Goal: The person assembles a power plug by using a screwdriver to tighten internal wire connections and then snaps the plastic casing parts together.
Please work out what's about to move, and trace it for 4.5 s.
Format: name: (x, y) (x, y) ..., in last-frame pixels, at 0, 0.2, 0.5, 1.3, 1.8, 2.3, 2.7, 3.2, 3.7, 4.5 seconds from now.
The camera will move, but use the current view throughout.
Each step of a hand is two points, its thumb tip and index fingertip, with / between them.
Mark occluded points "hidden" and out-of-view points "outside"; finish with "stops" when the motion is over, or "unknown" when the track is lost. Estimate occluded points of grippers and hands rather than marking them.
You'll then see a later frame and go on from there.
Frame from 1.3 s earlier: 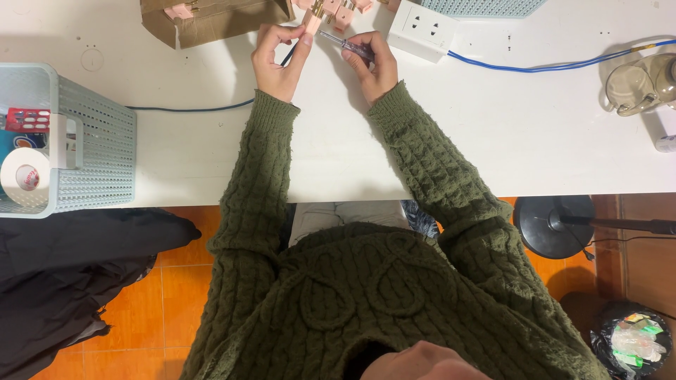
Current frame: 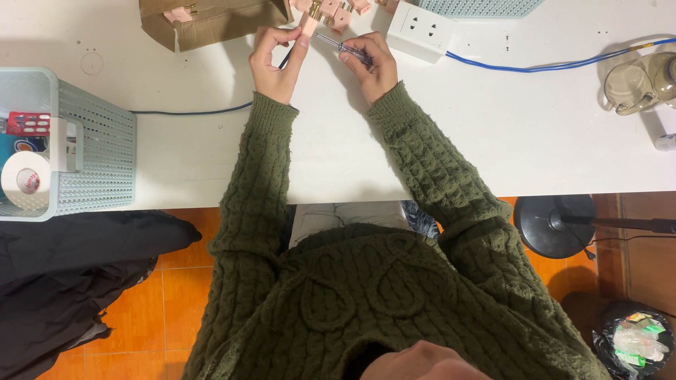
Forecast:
pink power plug with blue cord: (308, 25) (308, 25) (308, 25) (308, 27) (304, 29) (305, 29) (305, 29) (309, 34) (316, 40) (328, 48)
white socket box with blue wires: (419, 33) (419, 33) (419, 33) (419, 33) (419, 33) (419, 33) (419, 33) (419, 33) (419, 33) (396, 53)
left hand: (303, 38)/(300, 39) (303, 38)/(299, 40) (303, 39)/(300, 40) (300, 38)/(299, 40) (294, 37)/(295, 44) (295, 38)/(296, 42) (291, 36)/(295, 34) (297, 40)/(299, 36) (306, 41)/(310, 36) (317, 48)/(324, 42)
right hand: (340, 54)/(343, 46) (341, 54)/(342, 47) (343, 53)/(341, 43) (339, 54)/(341, 47) (339, 56)/(338, 57) (341, 58)/(336, 59) (345, 54)/(347, 51) (346, 61)/(346, 55) (374, 41)/(375, 23) (378, 71)/(388, 30)

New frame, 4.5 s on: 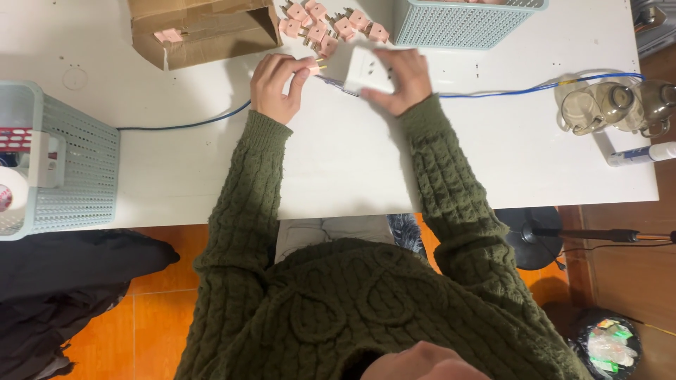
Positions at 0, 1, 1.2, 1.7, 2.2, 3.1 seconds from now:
pink power plug with blue cord: (314, 68) (323, 94) (323, 96) (325, 102) (331, 105) (340, 109)
white socket box with blue wires: (378, 74) (340, 105) (340, 105) (342, 106) (345, 103) (346, 112)
left hand: (304, 67)/(310, 62) (306, 81)/(321, 90) (308, 81)/(322, 92) (314, 87)/(323, 100) (318, 89)/(329, 102) (348, 114)/(338, 105)
right hand: (361, 89)/(370, 53) (326, 127)/(330, 82) (326, 127)/(330, 83) (330, 128)/(333, 82) (329, 127)/(337, 75) (334, 133)/(343, 110)

